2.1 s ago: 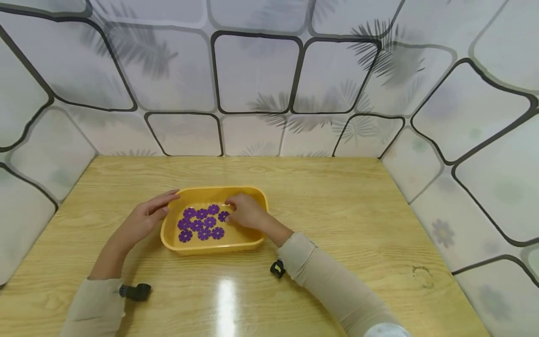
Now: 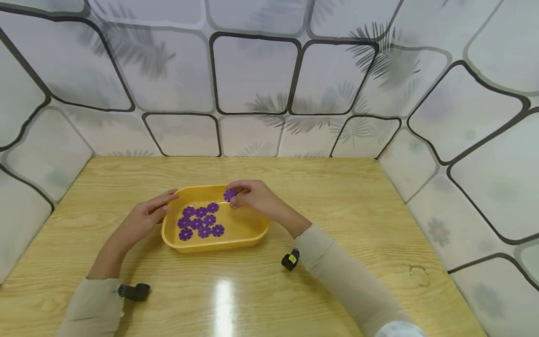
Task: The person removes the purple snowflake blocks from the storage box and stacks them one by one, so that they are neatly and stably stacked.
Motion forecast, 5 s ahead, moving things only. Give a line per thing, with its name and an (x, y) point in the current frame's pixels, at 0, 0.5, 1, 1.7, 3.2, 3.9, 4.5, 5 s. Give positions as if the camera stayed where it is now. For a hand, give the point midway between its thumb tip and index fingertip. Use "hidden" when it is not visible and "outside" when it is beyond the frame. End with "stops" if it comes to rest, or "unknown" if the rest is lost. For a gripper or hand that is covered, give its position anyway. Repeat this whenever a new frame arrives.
purple snowflake block: (230, 195) (265, 192) (298, 211) stops
right hand: (229, 195) (264, 194) (296, 209) (299, 213) (217, 221) (215, 230) (216, 232) (216, 226)

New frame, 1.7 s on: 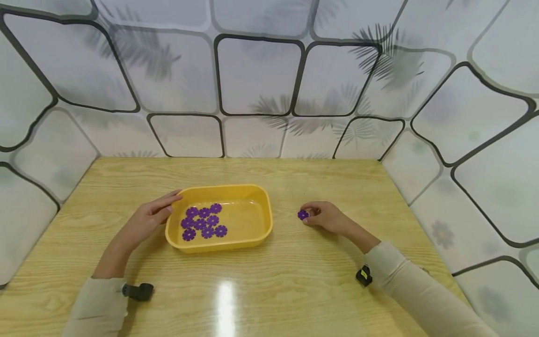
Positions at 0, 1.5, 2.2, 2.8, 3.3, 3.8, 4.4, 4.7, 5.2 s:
purple snowflake block: (221, 231) (221, 231) (221, 231) (220, 231) (220, 227) (221, 211) (229, 206) (246, 200) (292, 202)
right hand: (301, 214) (220, 221) (218, 231) (219, 233) (219, 226) (220, 208) (227, 206) (245, 201) (290, 202)

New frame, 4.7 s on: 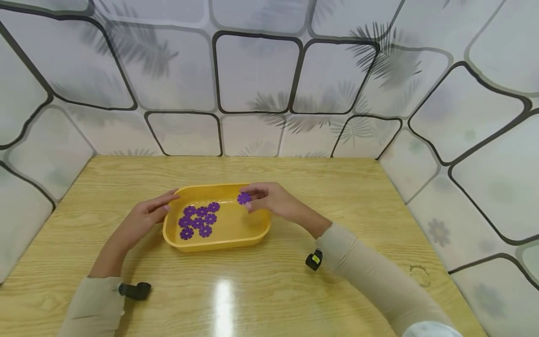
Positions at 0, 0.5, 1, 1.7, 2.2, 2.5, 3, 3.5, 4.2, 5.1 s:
purple snowflake block: (244, 198) (290, 200) (306, 210) (302, 213) stops
right hand: (243, 199) (288, 200) (303, 209) (300, 212) (292, 195) (265, 192) (228, 200) (210, 217) (207, 222) (209, 225)

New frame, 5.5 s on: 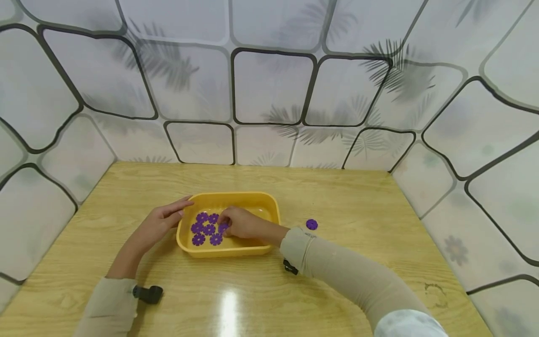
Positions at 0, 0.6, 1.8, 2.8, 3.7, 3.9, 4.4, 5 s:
purple snowflake block: (223, 227) (225, 224) (244, 205) (316, 219) (313, 222) stops
right hand: (220, 230) (222, 226) (243, 206) (314, 217) (310, 223) (310, 223) (310, 219) (269, 199)

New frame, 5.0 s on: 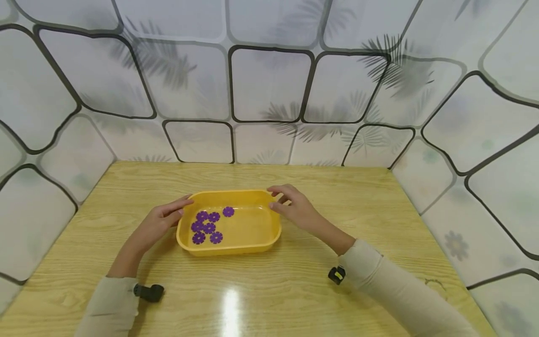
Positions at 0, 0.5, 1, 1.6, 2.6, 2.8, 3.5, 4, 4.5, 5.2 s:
purple snowflake block: (228, 212) (228, 212) (228, 212) (227, 216) (223, 216) (223, 215) (227, 217) (226, 217) (226, 208) (267, 197)
right hand: (269, 197) (234, 207) (226, 213) (226, 217) (222, 219) (222, 218) (224, 218) (224, 219) (224, 211) (265, 199)

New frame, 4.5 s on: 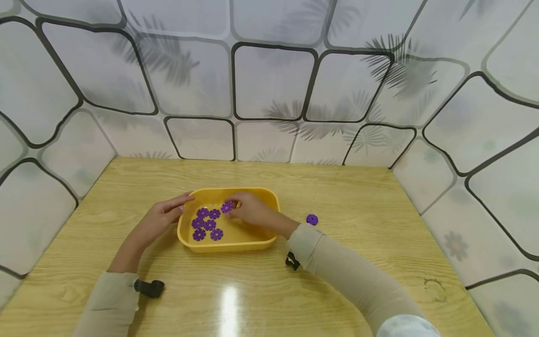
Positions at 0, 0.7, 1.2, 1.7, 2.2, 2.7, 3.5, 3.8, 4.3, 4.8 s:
purple snowflake block: (227, 206) (269, 195) (303, 201) (317, 214) (314, 217) stops
right hand: (225, 209) (266, 197) (301, 202) (314, 213) (312, 217) (310, 218) (305, 195) (280, 190) (241, 202) (215, 223)

